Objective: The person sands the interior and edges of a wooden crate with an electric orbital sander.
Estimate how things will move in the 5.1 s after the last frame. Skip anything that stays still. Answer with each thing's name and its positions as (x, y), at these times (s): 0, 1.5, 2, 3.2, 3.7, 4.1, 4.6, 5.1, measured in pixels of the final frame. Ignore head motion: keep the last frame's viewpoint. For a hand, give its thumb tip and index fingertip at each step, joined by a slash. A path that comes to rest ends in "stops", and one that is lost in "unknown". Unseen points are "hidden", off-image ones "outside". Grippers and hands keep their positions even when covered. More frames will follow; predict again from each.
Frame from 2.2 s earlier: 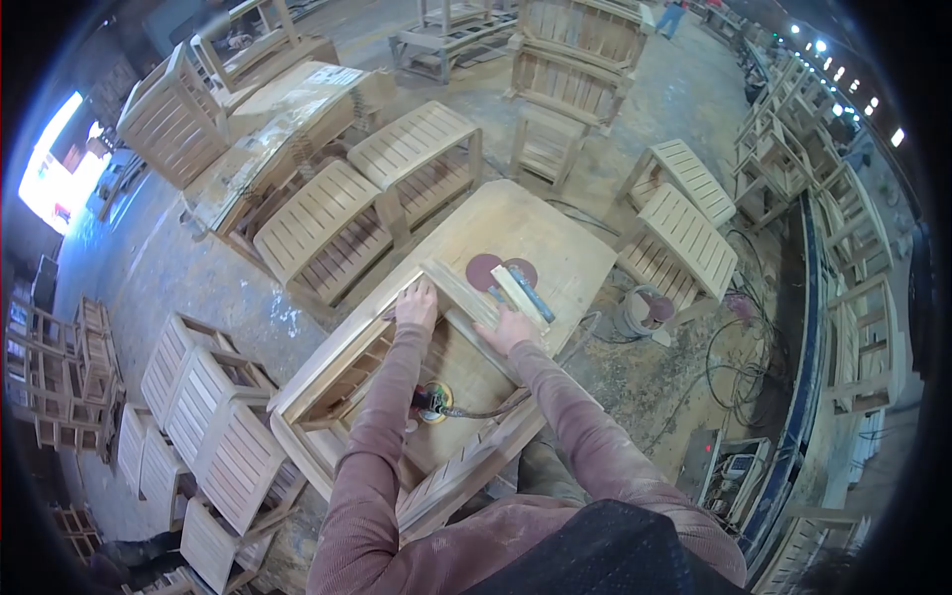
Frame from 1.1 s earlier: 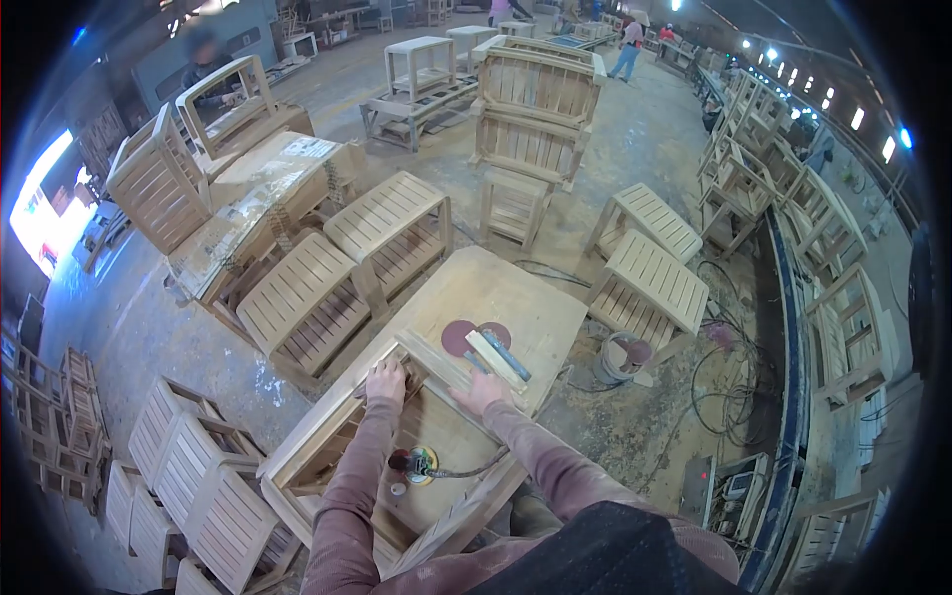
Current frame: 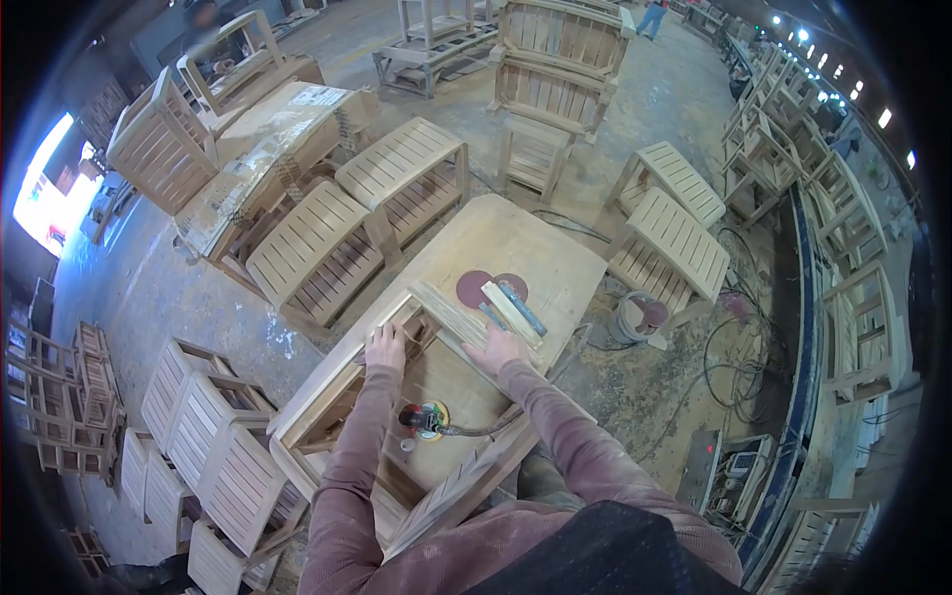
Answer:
maroon piece of sandpaper: (363, 357) (375, 335) (374, 337) (369, 342) (384, 336) (380, 345) stops
left hand: (403, 337)/(401, 327) (411, 323)/(411, 318) (415, 322)/(412, 320) (405, 328)/(406, 321) (419, 315)/(415, 302) (417, 325)/(413, 309) stops

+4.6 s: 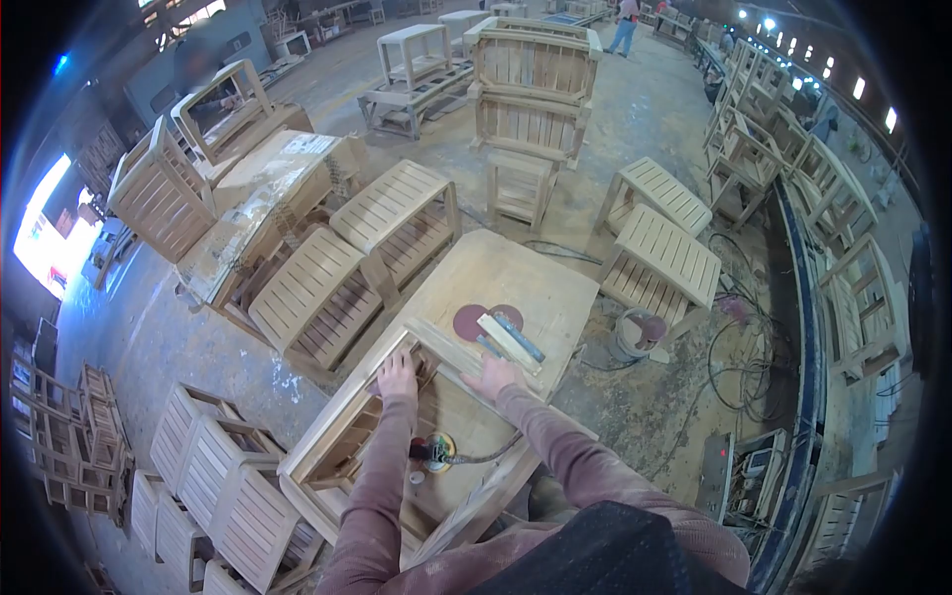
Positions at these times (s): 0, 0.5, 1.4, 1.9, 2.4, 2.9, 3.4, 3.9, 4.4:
maroon piece of sandpaper: (376, 387) (378, 381) (374, 383) (375, 375) (378, 370) (265, 408) (273, 453) (273, 456) hidden
left hand: (409, 365)/(405, 351) (413, 359)/(407, 347) (410, 361)/(407, 351) (410, 358)/(408, 349) (413, 354)/(410, 347) (256, 403)/(239, 395) (284, 453)/(266, 441) (286, 462)/(266, 445) (286, 462)/(267, 446)
right hand: (466, 376)/(488, 361) (463, 377)/(488, 361) (464, 374)/(487, 359) (464, 374)/(487, 359) (463, 373)/(487, 359) (478, 396)/(498, 362) (531, 435)/(566, 411) (533, 436)/(563, 430) (535, 433)/(562, 425)

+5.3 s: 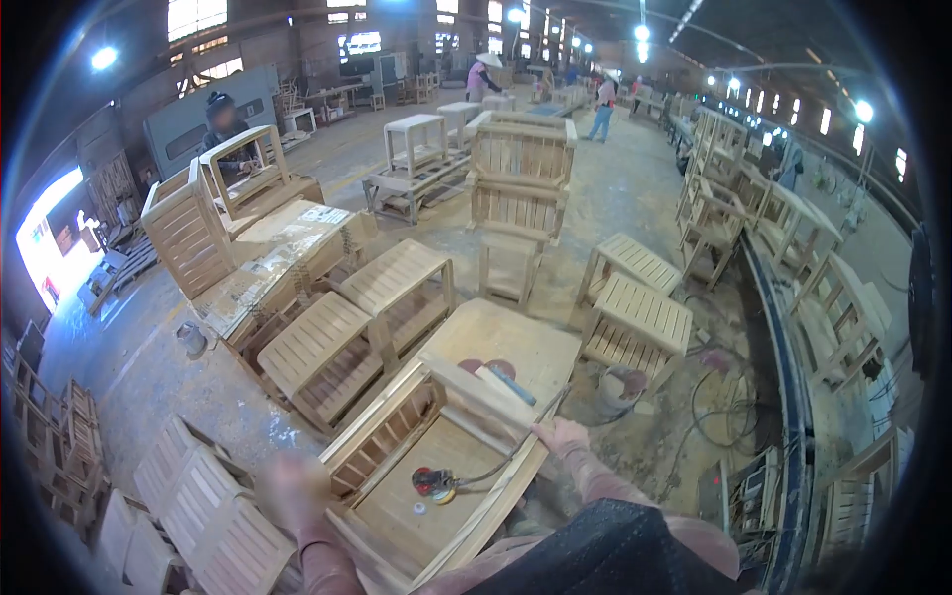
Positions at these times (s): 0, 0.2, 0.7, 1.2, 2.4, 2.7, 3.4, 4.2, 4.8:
maroon piece of sandpaper: hidden (291, 461) (291, 455) (388, 413) (403, 393) (399, 394) stops
left hand: (302, 464)/(286, 454) (302, 461)/(286, 450) (304, 456)/(287, 445) (419, 399)/(413, 390) (428, 379)/(426, 365) (426, 380)/(425, 366) (425, 380)/(422, 368) (422, 385)/(420, 373) (420, 387)/(416, 373)
right hand: (533, 429)/(557, 428) (552, 393)/(577, 371) (551, 250)/(573, 229) (476, 407)/(489, 382) stops

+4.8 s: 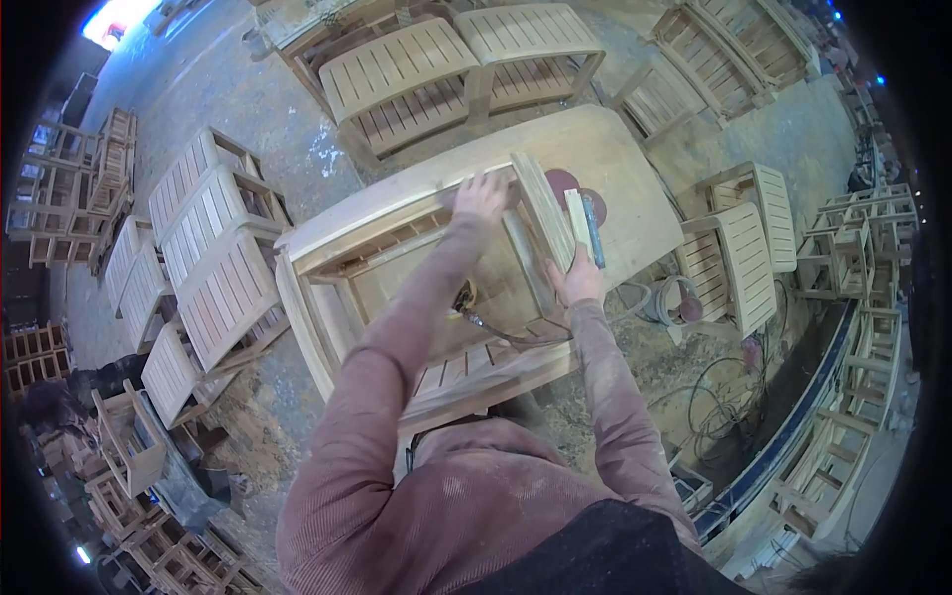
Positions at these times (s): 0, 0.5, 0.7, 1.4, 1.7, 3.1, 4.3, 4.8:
maroon piece of sandpaper: (452, 198) (455, 199) (445, 202) (434, 211) (428, 220) (509, 332) (643, 262) (610, 245)
left hand: (491, 200)/(497, 179) (496, 201)/(505, 179) (493, 202)/(503, 180) (485, 208)/(488, 193) (474, 215)/(472, 204) (477, 212)/(469, 185) (475, 312)/(468, 314) (474, 296)/(471, 305)
right hand: (551, 265)/(578, 246) (549, 260)/(576, 246) (550, 261)/(578, 245) (546, 262)/(575, 244) (541, 263)/(565, 244) (518, 345)/(518, 325) (629, 261)/(627, 252) (607, 240)/(621, 227)

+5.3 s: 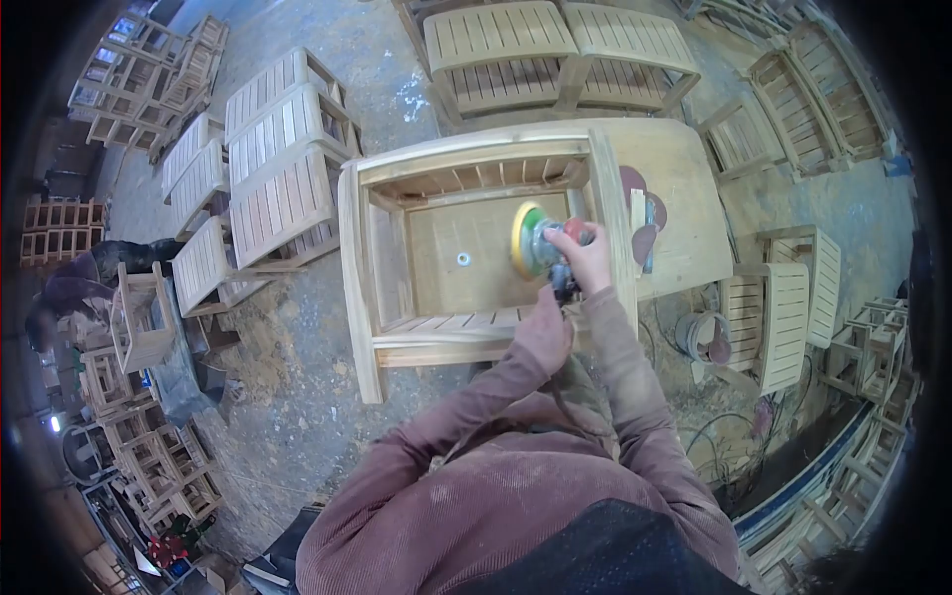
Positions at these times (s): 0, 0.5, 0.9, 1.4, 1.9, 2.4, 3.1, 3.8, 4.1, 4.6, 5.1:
orbital sander with red top and yellow pad: (546, 242) (610, 318) (600, 158) (414, 142) (311, 286) (383, 369) (614, 341) (378, 403) (565, 341) (583, 266) (567, 209)
small white glue bottle: (463, 259) (463, 259) (464, 258) (413, 237) (267, 375) (308, 331) (331, 338) (333, 336) (324, 336) (332, 328) (332, 329)
left hand: (571, 321)/(553, 293) (452, 285)/(452, 263) (467, 273)/(466, 249) (424, 252)/(418, 235) (281, 368)/(270, 363) (319, 329)/(306, 321) (331, 328)/(326, 329) (337, 329)/(332, 328) (332, 327)/(322, 327) stops
right hand: (553, 234)/(578, 225) (615, 329)/(641, 296) (601, 152)/(620, 132) (401, 127)/(411, 107) (306, 279)/(302, 267) (392, 382)/(374, 369) (612, 345)/(626, 318) (397, 409)/(387, 383) (561, 354)/(593, 325) (589, 271)/(590, 250) (567, 215)/(570, 193)

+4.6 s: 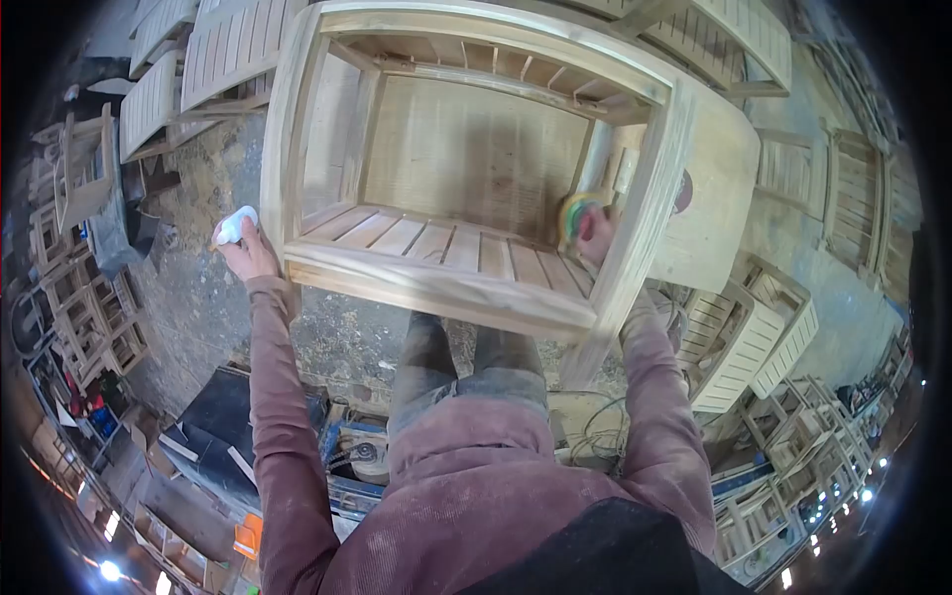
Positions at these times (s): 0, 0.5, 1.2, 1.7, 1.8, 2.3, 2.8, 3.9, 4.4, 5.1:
orbital sander with red top and yellow pad: (582, 223) (592, 147) (563, 206) (583, 195) (565, 220) (612, 176) (521, 110) (304, 110) (376, 105) (503, 102)
left hand: (245, 218)/(231, 217) (246, 219)/(232, 219) (247, 217)/(238, 222) (247, 215)/(239, 222) (248, 215)/(240, 222) (252, 214)/(240, 222) (247, 213)/(234, 219) (243, 208)/(237, 209) (252, 208)/(245, 206) (256, 207)/(248, 205)
right hand: (586, 230)/(598, 207) (589, 153)/(605, 130) (561, 217)/(559, 201) (577, 204)/(580, 186) (569, 230)/(566, 211) (612, 190)/(634, 170) (533, 128)/(536, 80) (310, 111)/(304, 101) (370, 107)/(383, 83) (500, 102)/(526, 88)

